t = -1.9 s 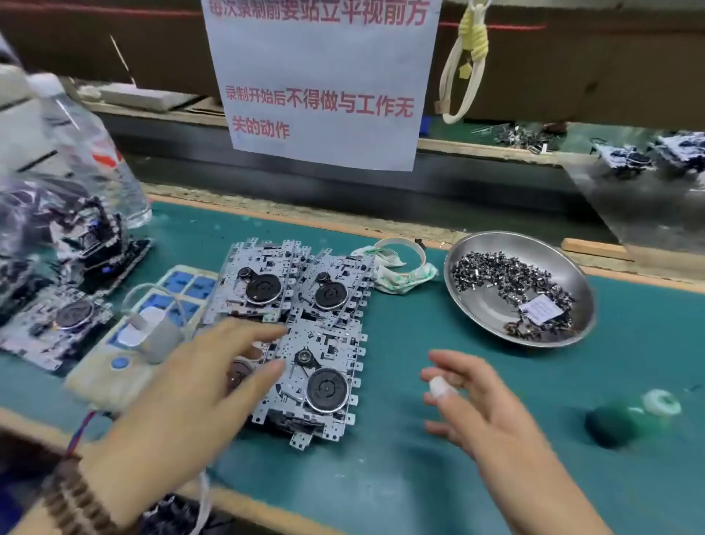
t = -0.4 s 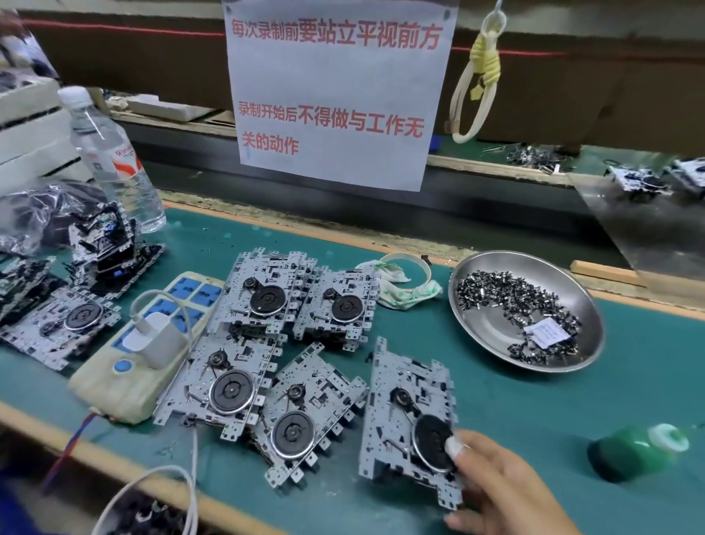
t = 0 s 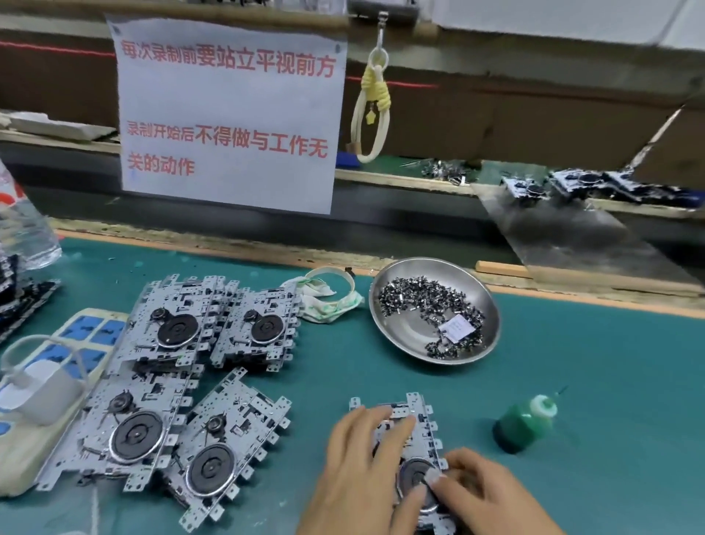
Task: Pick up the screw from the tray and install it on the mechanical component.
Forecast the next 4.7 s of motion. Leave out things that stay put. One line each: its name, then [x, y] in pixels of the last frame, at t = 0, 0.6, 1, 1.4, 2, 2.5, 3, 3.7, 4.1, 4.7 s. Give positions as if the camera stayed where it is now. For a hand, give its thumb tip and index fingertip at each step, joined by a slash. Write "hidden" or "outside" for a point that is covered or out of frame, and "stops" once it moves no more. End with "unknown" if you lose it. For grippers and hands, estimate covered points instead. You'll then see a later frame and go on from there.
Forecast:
grey metal cassette mechanism with black flywheel: [405, 463] [405, 473] [401, 474] [402, 474] [406, 476] [409, 475] stops
small metal screw: hidden hidden hidden hidden [421, 400] [425, 416] stops
left hand: [427, 503]/[417, 436] [398, 468]/[400, 418] [398, 472]/[403, 417] [399, 472]/[404, 420] [393, 436]/[416, 417] [421, 411]/[433, 406] [428, 411]/[427, 421] [424, 410]/[426, 421] [421, 413]/[423, 420] [418, 416]/[425, 425]
right hand: [419, 478]/[422, 474] [441, 338]/[438, 326] [429, 339]/[429, 334] [432, 339]/[421, 338] [418, 401]/[418, 396] [428, 421]/[424, 418] [428, 427]/[426, 417] [426, 417]/[427, 424] [425, 421]/[423, 423] [430, 431]/[422, 418]

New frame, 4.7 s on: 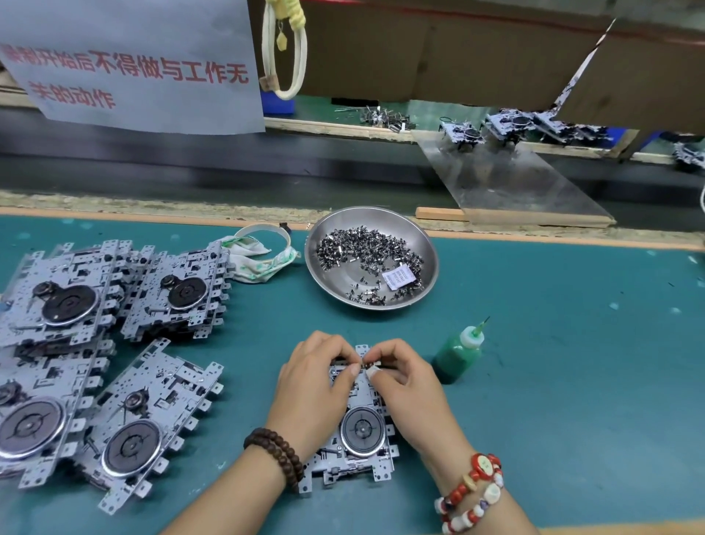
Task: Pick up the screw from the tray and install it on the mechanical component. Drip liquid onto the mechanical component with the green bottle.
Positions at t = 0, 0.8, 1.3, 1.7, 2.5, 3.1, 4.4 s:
grey metal cassette mechanism with black flywheel: [350, 419] [353, 419] [355, 418] [353, 420] [348, 416] [375, 421] [374, 422]
green squeeze bottle: [457, 355] [457, 355] [457, 355] [457, 355] [453, 365] [497, 379] [484, 397]
left hand: [358, 362]/[363, 368] [341, 383]/[372, 375] [341, 385]/[376, 368] [342, 380]/[382, 362] [315, 406]/[312, 367] [341, 408]/[338, 366] [341, 408]/[340, 368]
right hand: [372, 374]/[362, 363] [369, 371]/[362, 352] [367, 369]/[361, 350] [375, 379]/[373, 352] [438, 363]/[447, 338] [469, 361]/[497, 361] [464, 381]/[480, 378]

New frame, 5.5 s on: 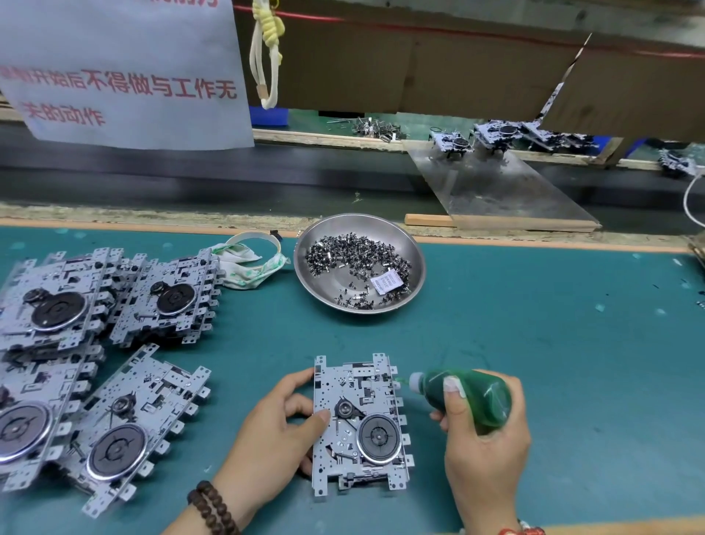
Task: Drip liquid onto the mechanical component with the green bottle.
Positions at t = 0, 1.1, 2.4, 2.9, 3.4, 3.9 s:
green squeeze bottle: [465, 396] [464, 398] [483, 369] [475, 355] [464, 363] [461, 366]
right hand: [449, 386]/[462, 377] [435, 388]/[458, 370] [477, 362]/[470, 354] [465, 344]/[459, 351] [449, 353]/[442, 361] [443, 355]/[436, 357]

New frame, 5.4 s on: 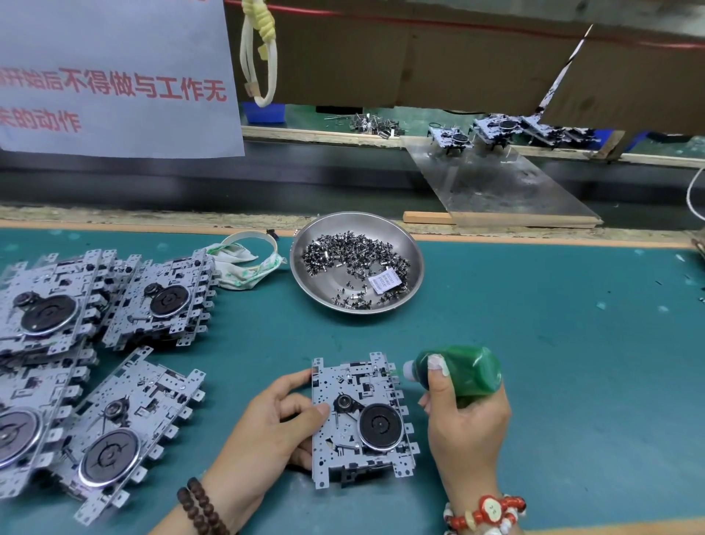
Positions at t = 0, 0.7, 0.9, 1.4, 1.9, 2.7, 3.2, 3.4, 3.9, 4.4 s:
green squeeze bottle: [456, 372] [461, 372] [459, 372] [473, 372] [431, 408] [426, 396] [422, 396] [427, 395] [421, 395] [418, 398]
right hand: [438, 359]/[434, 362] [439, 357]/[436, 361] [438, 359]/[434, 363] [454, 358]/[443, 364] [403, 404]/[403, 405] [404, 385]/[403, 395] [396, 389]/[393, 392] [400, 386]/[400, 392] [392, 387]/[397, 392] [392, 393]/[394, 391]

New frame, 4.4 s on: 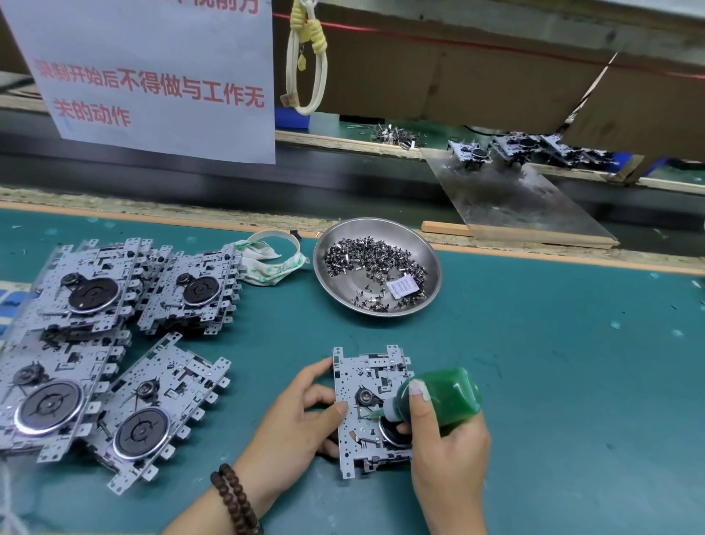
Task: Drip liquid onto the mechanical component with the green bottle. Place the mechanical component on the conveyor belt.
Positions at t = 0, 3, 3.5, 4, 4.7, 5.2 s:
grey metal cassette mechanism with black flywheel: [374, 410] [476, 231] [467, 203] [499, 208] [481, 173] [476, 141]
green squeeze bottle: [435, 399] [429, 350] [474, 354] hidden hidden hidden
left hand: [347, 404]/[346, 361] [448, 237]/[431, 202] [436, 214]/[415, 182] [471, 217]/[460, 188] [472, 163]/[458, 157] [462, 194]/[448, 169]
right hand: [413, 392]/[412, 392] [457, 357]/[470, 305] [462, 341]/[454, 352] [541, 276]/[525, 264] [510, 177]/[496, 191] [480, 193]/[469, 193]

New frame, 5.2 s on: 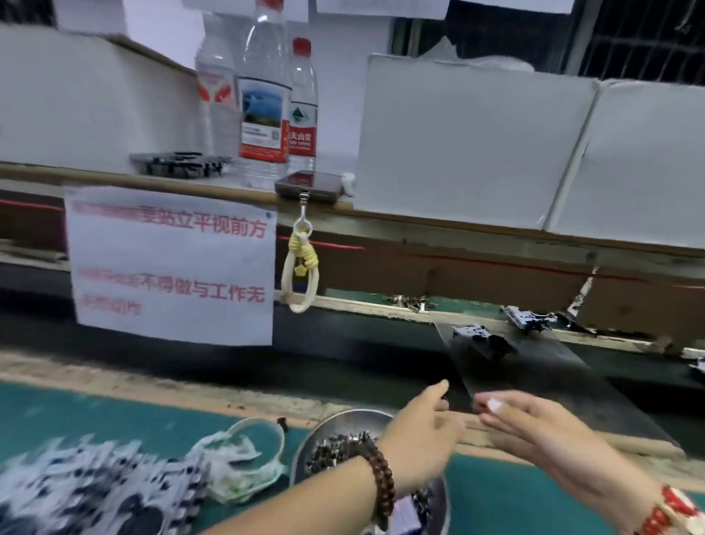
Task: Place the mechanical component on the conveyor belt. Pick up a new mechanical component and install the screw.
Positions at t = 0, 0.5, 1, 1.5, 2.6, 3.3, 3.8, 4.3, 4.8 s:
grey metal cassette mechanism with black flywheel: [154, 502] [152, 508] [149, 514] [147, 512] [210, 505] [198, 525] [195, 527] [201, 510] outside
left hand: [459, 407]/[445, 369] outside/[247, 453] outside/[167, 443] outside/[139, 481] outside/[203, 448] [189, 498]/[174, 507] [176, 500]/[181, 465] [162, 463]/[172, 425] [219, 461]/[232, 447]
right hand: [482, 405]/[470, 402] outside/[274, 534] [177, 521]/outside [152, 511]/outside [233, 501]/[224, 516] [225, 526]/outside outside outside outside

